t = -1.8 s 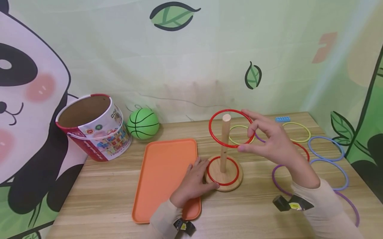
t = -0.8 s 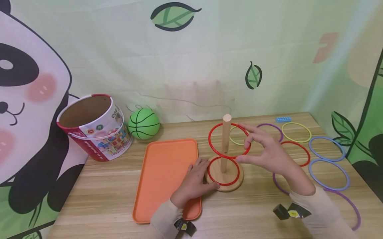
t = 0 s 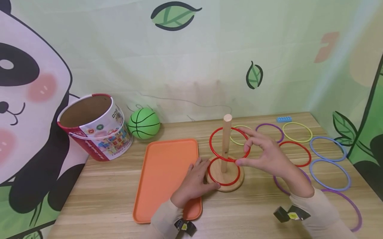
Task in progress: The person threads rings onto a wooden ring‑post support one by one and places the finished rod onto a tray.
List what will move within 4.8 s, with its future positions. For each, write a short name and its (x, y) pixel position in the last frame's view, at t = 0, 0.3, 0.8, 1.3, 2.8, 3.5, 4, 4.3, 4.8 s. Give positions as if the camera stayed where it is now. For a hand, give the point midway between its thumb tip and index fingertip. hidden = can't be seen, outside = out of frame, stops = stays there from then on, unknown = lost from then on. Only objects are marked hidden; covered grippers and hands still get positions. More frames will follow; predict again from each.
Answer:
red plastic ring: (230, 144) (230, 147) (230, 152) (229, 155) (225, 165) (225, 168) stops
right hand: (237, 156) (236, 158) (236, 162) (234, 165) (229, 172) (228, 175) (227, 176) (227, 175) (223, 172)

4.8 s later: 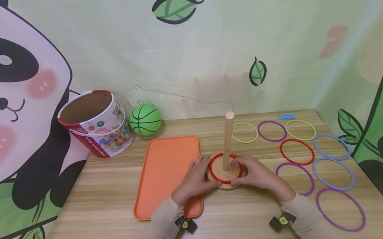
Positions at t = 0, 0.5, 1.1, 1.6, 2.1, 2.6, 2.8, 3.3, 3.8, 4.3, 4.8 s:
yellow plastic ring: (244, 132) (244, 132) (244, 132) (244, 132) (242, 142) (242, 143) (242, 141) (240, 139) (243, 132) (247, 128) (249, 122)
right hand: (225, 170) (224, 165) (238, 141) (238, 143) (237, 150) (236, 151) (236, 150) (236, 147) (239, 144) (245, 138) (249, 135)

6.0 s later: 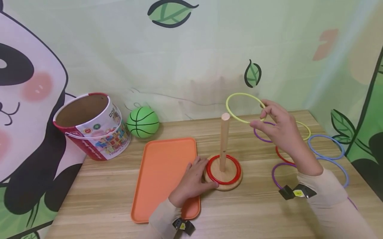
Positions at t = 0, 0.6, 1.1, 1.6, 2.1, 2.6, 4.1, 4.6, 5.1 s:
yellow plastic ring: (247, 108) (243, 104) (235, 110) (231, 123) (230, 130) (228, 137) (229, 153) (229, 156) (226, 163)
right hand: (250, 122) (248, 120) (243, 126) (237, 138) (236, 144) (235, 151) (233, 165) (233, 166) (229, 171)

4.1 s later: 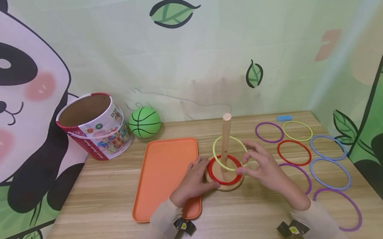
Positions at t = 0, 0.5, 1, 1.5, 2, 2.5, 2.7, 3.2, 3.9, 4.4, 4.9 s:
yellow plastic ring: (230, 153) (230, 156) (227, 163) (226, 167) (226, 168) stops
right hand: (235, 165) (234, 167) (231, 171) (230, 174) (229, 175) (229, 176) (228, 175) (235, 165) (285, 165) (291, 177) (292, 187)

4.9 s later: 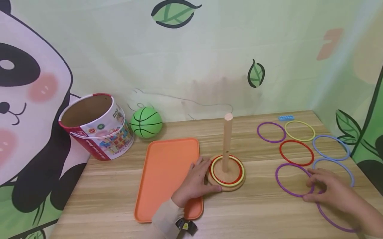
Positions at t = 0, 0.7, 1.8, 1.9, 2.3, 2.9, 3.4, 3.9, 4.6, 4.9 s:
purple plastic ring: (295, 180) (295, 182) (294, 174) (294, 174) (292, 171) (290, 169) (287, 158) (285, 150) (282, 141) (282, 139)
right hand: (294, 187) (295, 190) (292, 181) (292, 181) (292, 179) (290, 178) (288, 169) (286, 161) (284, 155) (284, 153)

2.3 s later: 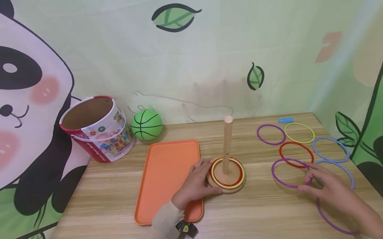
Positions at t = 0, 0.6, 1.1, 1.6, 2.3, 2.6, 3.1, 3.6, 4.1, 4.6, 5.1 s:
purple plastic ring: (292, 173) (290, 171) (287, 160) (285, 152) (282, 143) (281, 141) (280, 136) (279, 128) (280, 120) (273, 114) (260, 109)
right hand: (292, 181) (290, 180) (288, 171) (286, 163) (284, 157) (284, 155) (284, 151) (284, 144) (286, 137) (280, 132) (269, 128)

